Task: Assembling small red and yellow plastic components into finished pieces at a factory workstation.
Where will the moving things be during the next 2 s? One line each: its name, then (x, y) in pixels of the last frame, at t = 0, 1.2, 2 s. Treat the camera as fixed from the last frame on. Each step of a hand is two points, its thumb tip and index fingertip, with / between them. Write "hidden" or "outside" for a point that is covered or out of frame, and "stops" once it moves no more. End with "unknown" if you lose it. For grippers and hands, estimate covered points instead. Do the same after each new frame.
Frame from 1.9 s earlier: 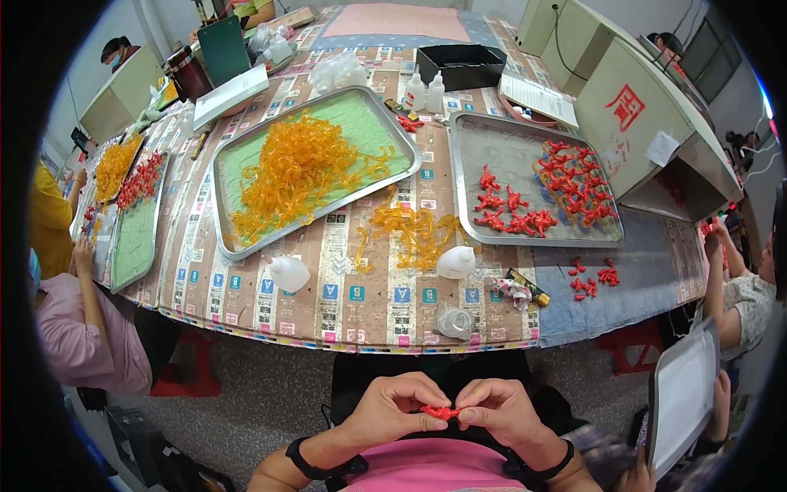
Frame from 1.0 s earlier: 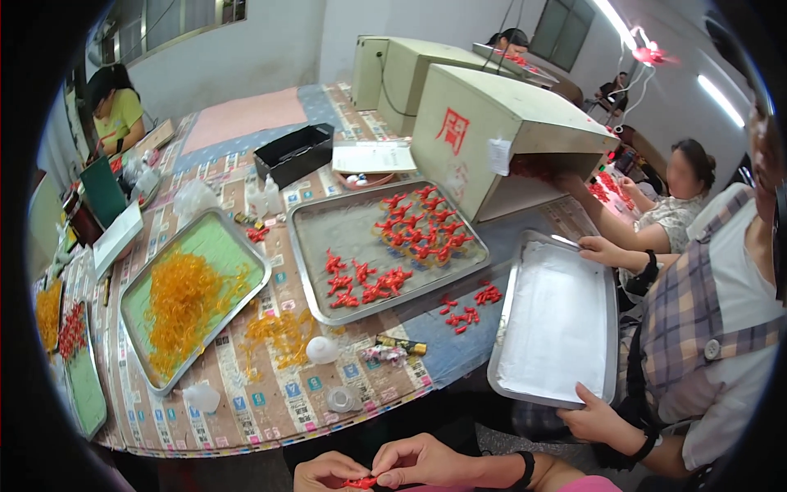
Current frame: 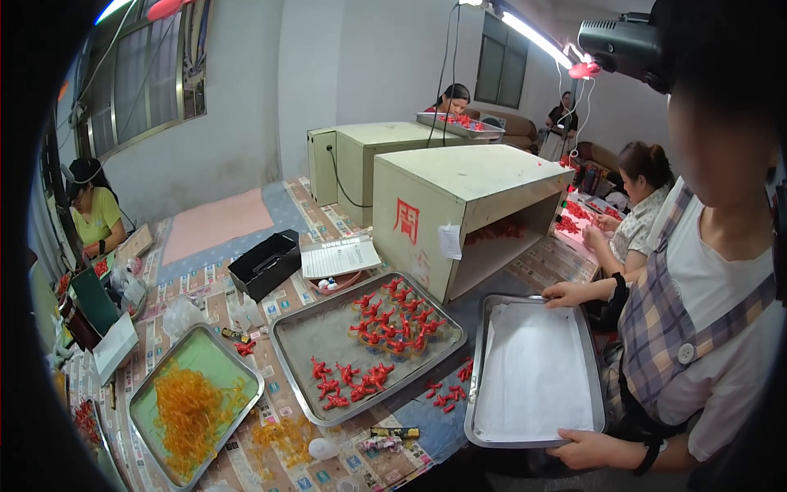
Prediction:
right hand: (514, 452)/(502, 456) (565, 452)/(546, 453) (469, 307)/(444, 293)

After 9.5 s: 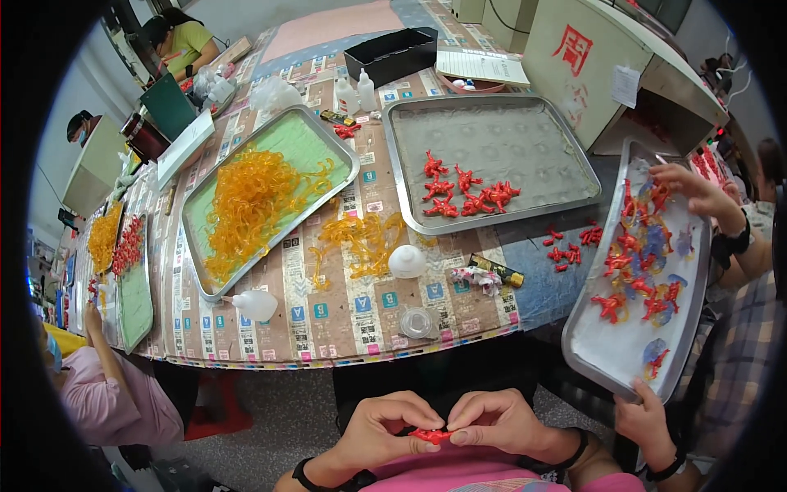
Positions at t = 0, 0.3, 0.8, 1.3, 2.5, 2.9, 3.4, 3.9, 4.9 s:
red plastic figure body: (429, 435) (432, 436) (431, 433) (432, 412) (448, 402) (454, 404) (458, 412) (461, 428) (474, 413)
small red plastic limb piece: (448, 434) (450, 435) (452, 426) (453, 409) (462, 405) (467, 401) (471, 404) (474, 420) (492, 411)
left hand: (436, 448)/(439, 427) (437, 449)/(441, 427) (428, 435)/(434, 421) (436, 428)/(440, 406) (443, 405)/(452, 406) (446, 397)/(458, 405) (450, 400)/(461, 412) (456, 415)/(462, 422) (477, 424)/(480, 413)
right hand: (457, 439)/(451, 430) (461, 440)/(453, 429) (529, 374)/(539, 355) (462, 417)/(453, 400) (473, 402)/(467, 403) (478, 397)/(473, 400) (477, 409)/(476, 395) (479, 424)/(479, 411) (494, 417)/(493, 399)

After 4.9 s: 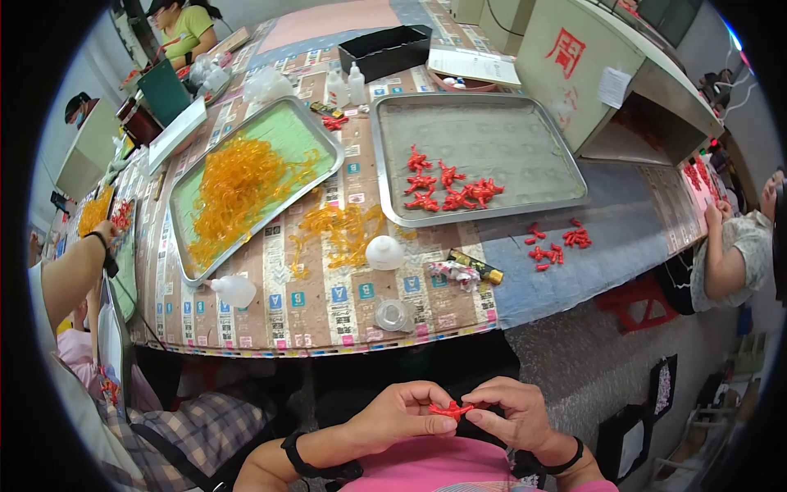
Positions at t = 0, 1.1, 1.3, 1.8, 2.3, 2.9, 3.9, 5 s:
red plastic figure body: (448, 411) (454, 425) (453, 426) (448, 411) (448, 405) (448, 416) (457, 406) (459, 416)
right hand: (468, 415)/(467, 397) (475, 430)/(474, 422) (473, 430)/(474, 424) (469, 419)/(472, 412) (469, 413)/(471, 406) (467, 423)/(471, 414) (479, 414)/(474, 401) (476, 412)/(474, 400)

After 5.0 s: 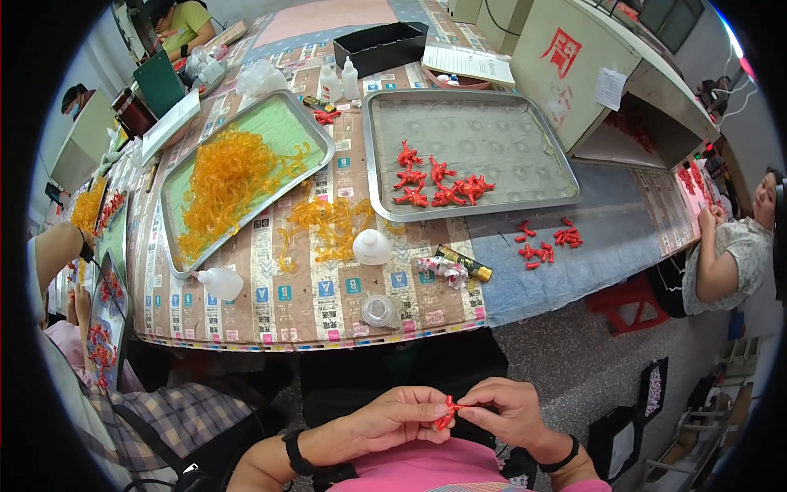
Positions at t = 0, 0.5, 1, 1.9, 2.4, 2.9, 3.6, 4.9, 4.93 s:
red plastic figure body: (446, 415) (435, 430) (439, 402) (429, 398) (435, 385) (437, 380) hidden (420, 376) (419, 376)
small red plastic limb piece: (461, 407) (485, 380) (485, 385) (509, 292) stops
left hand: (438, 405)/(449, 410) (430, 421)/(443, 426) (432, 408)/(446, 399) (431, 410)/(434, 393) (436, 395)/(440, 379) (439, 392)/(441, 374) unknown
right hand: (464, 411)/(462, 399) (486, 383)/(481, 381) (485, 394)/(487, 381) (511, 300)/(515, 289) (506, 300)/(510, 284) (548, 279)/(552, 268) (536, 260)/(538, 249) (464, 364)/(455, 359) (464, 365)/(455, 359)

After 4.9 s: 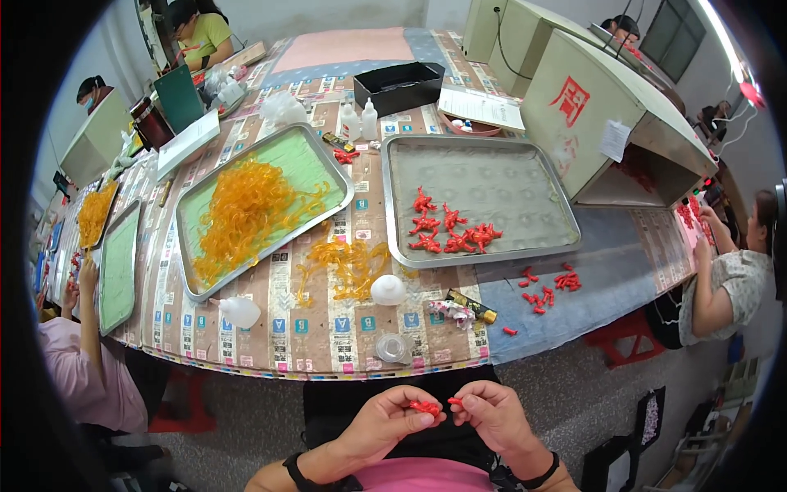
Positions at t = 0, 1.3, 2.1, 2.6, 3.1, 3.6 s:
red plastic figure body: (425, 407) (427, 415) (423, 417) (423, 418) (417, 418) (394, 417)
small red plastic limb piece: (454, 401) (446, 415) (444, 416) (445, 417) (442, 413) (419, 365)
left hand: (427, 416)/(432, 402) (433, 427)/(436, 407) (431, 428)/(432, 410) (430, 431)/(432, 412) (424, 430)/(427, 412) (403, 430)/(401, 411)
right hand: (467, 398)/(458, 393) (453, 410)/(449, 410) (448, 417)/(444, 406) (446, 427)/(446, 411) (446, 420)/(446, 409) (432, 372)/(423, 361)

